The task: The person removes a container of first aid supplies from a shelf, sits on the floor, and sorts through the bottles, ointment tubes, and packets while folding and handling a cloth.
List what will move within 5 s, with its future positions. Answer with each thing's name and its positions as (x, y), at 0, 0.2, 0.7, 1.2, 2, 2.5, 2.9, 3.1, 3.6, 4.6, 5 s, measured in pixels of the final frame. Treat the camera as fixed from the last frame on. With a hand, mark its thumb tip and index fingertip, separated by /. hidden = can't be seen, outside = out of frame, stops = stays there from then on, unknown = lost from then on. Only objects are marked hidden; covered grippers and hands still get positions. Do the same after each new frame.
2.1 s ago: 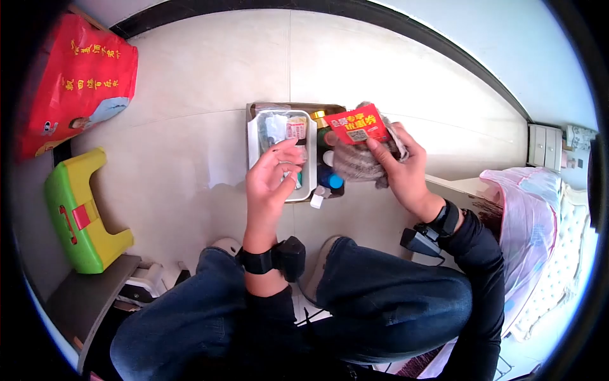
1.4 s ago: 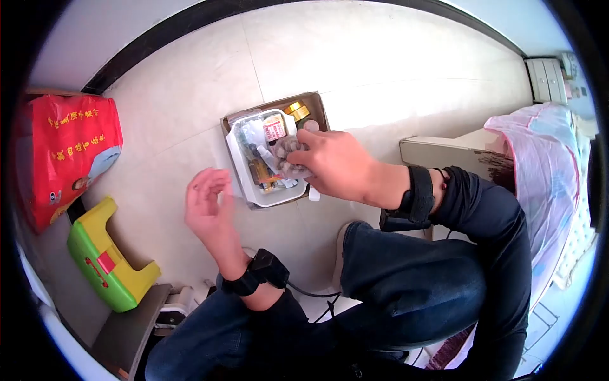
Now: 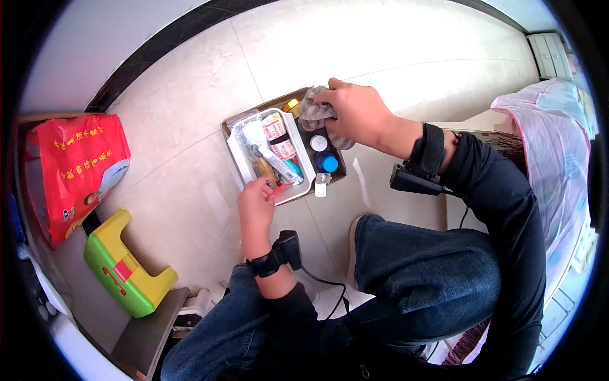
red printed coupon card: (280, 190) (282, 191) (267, 193) stops
grey striped cloth: (319, 112) (321, 113) (315, 131) (314, 154) (332, 183) (340, 183) (341, 180) (337, 180) (337, 181) (341, 129) (383, 150)
left hand: (269, 195)/(270, 179) (270, 195)/(273, 180) (270, 192)/(261, 164) (308, 188)/(286, 137) (320, 199)/(311, 151) (328, 205)/(314, 148) (324, 202)/(307, 146) (323, 199)/(313, 150) (326, 208)/(314, 151) (328, 170)/(316, 154) (363, 177)/(359, 174)
right hand: (334, 120)/(321, 102) (332, 117)/(321, 100) (333, 130)/(310, 119) (332, 172)/(313, 154) (317, 186)/(305, 172) (325, 185)/(308, 170) (319, 179)/(309, 164) (312, 179)/(307, 165) (317, 182)/(309, 170) (342, 85)/(326, 103) (351, 127)/(361, 133)

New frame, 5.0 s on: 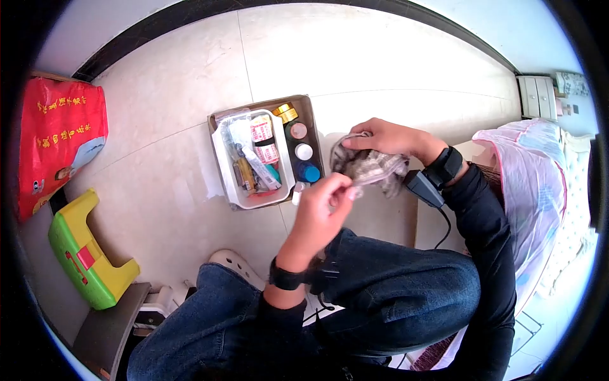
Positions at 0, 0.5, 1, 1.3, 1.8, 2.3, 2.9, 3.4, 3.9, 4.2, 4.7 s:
grey striped cloth: (369, 167) (337, 171) (336, 183) (321, 163) (316, 166) (334, 208) (335, 188) (342, 163) (331, 166) (321, 180) (324, 186)
left hand: (351, 191)/(347, 187) (306, 169)/(307, 172) (307, 183)/(309, 176) (306, 208)/(312, 174) (314, 219)/(324, 194) (317, 239)/(331, 224) (308, 219)/(325, 192) (256, 198)/(262, 159) (289, 219)/(299, 162) (289, 220)/(298, 172) (319, 229)/(320, 190)
right hand: (344, 141)/(350, 148) (343, 187)/(315, 138) (328, 194)/(326, 176) (328, 191)/(325, 179) (334, 197)/(326, 180) (337, 227)/(330, 216) (337, 200)/(320, 185) (339, 123)/(324, 141) (332, 177)/(311, 151) (333, 204)/(304, 175) (329, 212)/(310, 182)

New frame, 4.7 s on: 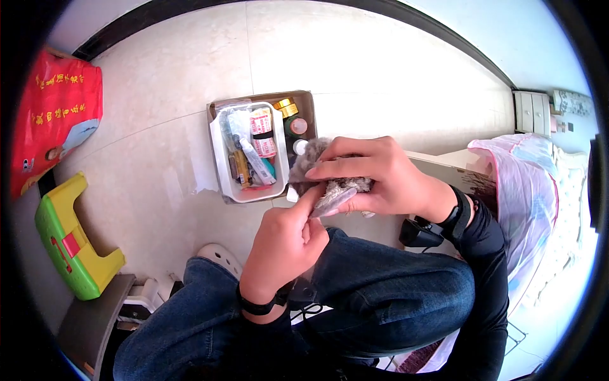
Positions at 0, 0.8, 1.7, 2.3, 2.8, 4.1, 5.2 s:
grey striped cloth: (331, 181) (346, 220) (325, 183) (327, 203) (340, 198) (340, 178) (316, 155)
left hand: (319, 225)/(322, 186) (330, 256)/(334, 216) (337, 234)/(334, 201) (332, 251)/(325, 236) (333, 233)/(331, 217) (310, 211)/(291, 149) (272, 175)/(285, 145)
right hand: (333, 207)/(317, 176) (335, 227)/(325, 223) (329, 206)/(324, 187) (334, 222)/(325, 211) (349, 207)/(325, 203) (347, 141)/(319, 148) (382, 119)/(344, 93)

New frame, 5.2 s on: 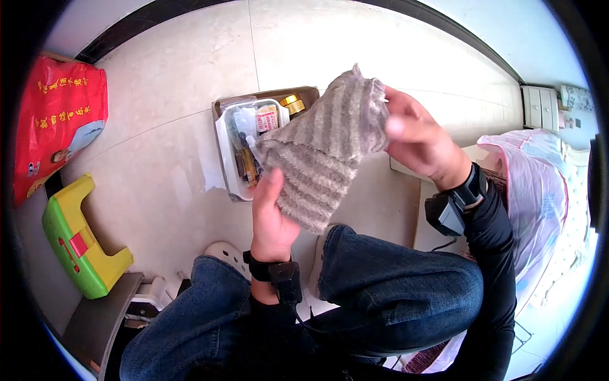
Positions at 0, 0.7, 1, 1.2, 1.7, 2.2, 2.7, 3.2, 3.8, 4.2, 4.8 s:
grey striped cloth: (322, 152) (360, 140) (327, 158) (337, 146) (273, 185) (309, 187) (356, 151) (298, 138) (307, 148) (313, 189) (319, 159)
left hand: (277, 173)/(290, 142) (319, 173)/(299, 136) (359, 223)/(333, 136) (256, 180)/(280, 126) (184, 212)/(217, 155) (194, 203)/(249, 145) (253, 215)/(294, 141) (235, 205)/(226, 175) (283, 204)/(230, 148) (279, 234)/(283, 159) (272, 188)/(272, 146)
right hand: (389, 114)/(349, 88) (390, 100)/(381, 89) (362, 209)/(337, 131) (398, 154)/(371, 77) (358, 153)/(352, 130) (393, 215)/(341, 192) (409, 169)/(373, 143) (380, 127)/(360, 104) (393, 112)/(396, 67) (403, 121)/(333, 106) (356, 160)/(330, 140)

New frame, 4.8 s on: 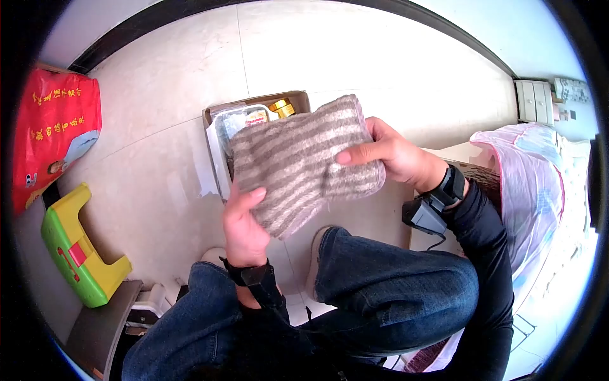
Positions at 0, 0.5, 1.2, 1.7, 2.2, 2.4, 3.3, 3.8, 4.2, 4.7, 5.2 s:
grey striped cloth: (306, 164) (306, 154) (279, 153) (287, 149) (287, 152) (292, 150) (321, 155) (282, 169) (169, 191) (203, 186) (205, 175)
cardboard box with tray of first aid supplies: (247, 122) (247, 122) (247, 122) (247, 122) (247, 122) (247, 122) (247, 122) (247, 122) (247, 122) (247, 122) (220, 146)
left hand: (261, 194)/(260, 152) (290, 180)/(254, 140) (255, 167)/(270, 142) (263, 166)/(258, 140) (275, 171)/(279, 142) (290, 175)/(281, 144) (318, 193)/(292, 153) (275, 174)/(256, 153) (166, 190)/(145, 188) (205, 182)/(192, 175) (222, 181)/(194, 172)
right hand: (342, 164)/(317, 145) (340, 157)/(329, 123) (323, 190)/(311, 150) (343, 133)/(334, 130) (324, 183)/(317, 159) (325, 202)/(311, 182) (354, 128)/(353, 145) (354, 100)/(341, 102) (363, 121)/(358, 122) (318, 170)/(316, 165) (308, 177)/(308, 169)

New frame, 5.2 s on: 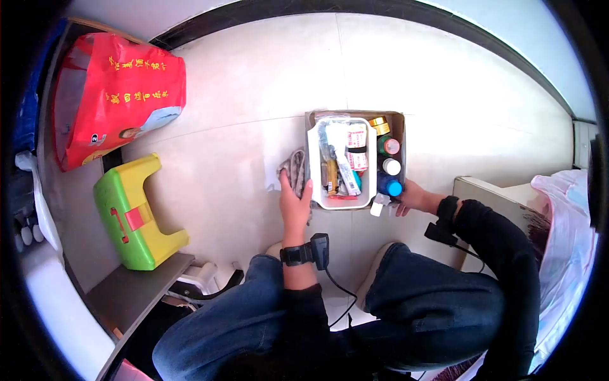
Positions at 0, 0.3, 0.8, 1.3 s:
grey striped cloth: (296, 173) (300, 179) (299, 190) (301, 188)
left hand: (313, 182)/(284, 168) (314, 190)/(291, 169) (303, 188)/(293, 176) (322, 196)/(304, 176)
right hand: (390, 193)/(389, 185) (400, 188)/(394, 173) (405, 190)/(396, 180) (406, 183)/(398, 168)

